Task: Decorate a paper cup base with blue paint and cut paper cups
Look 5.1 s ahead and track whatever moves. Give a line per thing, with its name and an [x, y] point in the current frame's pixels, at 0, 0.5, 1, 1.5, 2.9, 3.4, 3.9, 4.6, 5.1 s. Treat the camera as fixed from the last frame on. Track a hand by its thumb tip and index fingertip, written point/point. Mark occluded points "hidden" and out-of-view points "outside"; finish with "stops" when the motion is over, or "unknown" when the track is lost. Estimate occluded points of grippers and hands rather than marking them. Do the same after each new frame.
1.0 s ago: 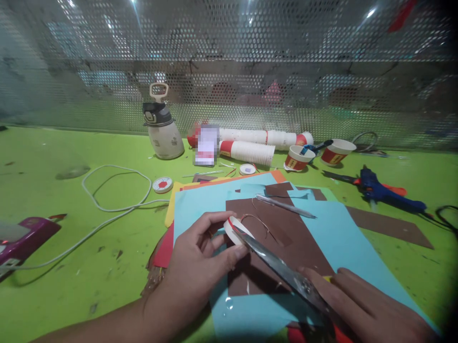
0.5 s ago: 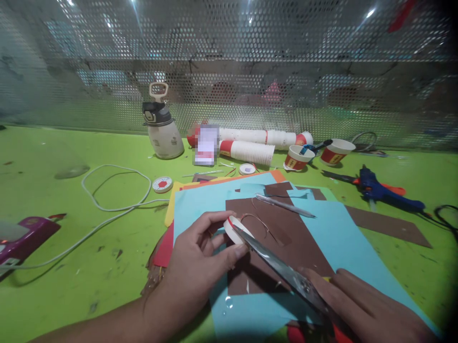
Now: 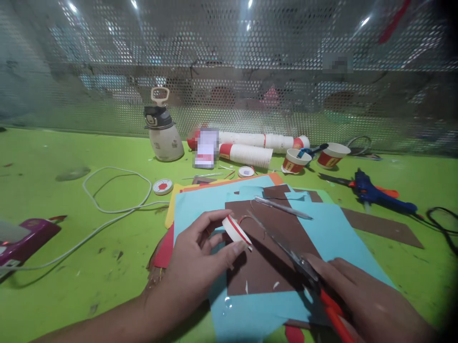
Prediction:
white paper cup base with red rim: [235, 232] [235, 231] [220, 225] [223, 225] [206, 214] [219, 221] [239, 239] [226, 217] [223, 221]
scissors with red and yellow handles: [306, 270] [290, 266] [297, 259] [355, 215] [363, 242] [363, 242] [363, 242] [357, 239] [349, 227]
left hand: [247, 239]/[233, 217] [244, 244]/[233, 211] [215, 210]/[230, 206] [223, 207]/[232, 205] [205, 196]/[218, 192] [216, 203]/[227, 197] [234, 228]/[248, 211] [227, 212]/[234, 205] [224, 208]/[234, 211]
right hand: [314, 297]/[298, 259] [311, 289]/[286, 259] [311, 275]/[291, 247] [347, 219]/[352, 209] unknown

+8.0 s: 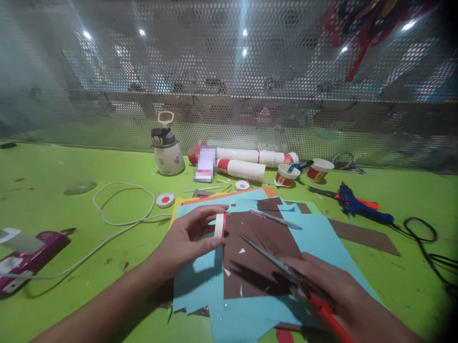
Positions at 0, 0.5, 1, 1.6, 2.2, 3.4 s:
white paper cup base with red rim: [220, 228] [226, 234] [222, 229] [218, 227] [223, 235] [224, 239]
left hand: [225, 240]/[226, 215] [228, 247]/[230, 219] [227, 240]/[227, 214] [224, 240]/[223, 214] [226, 246]/[229, 222] [229, 250]/[235, 230]

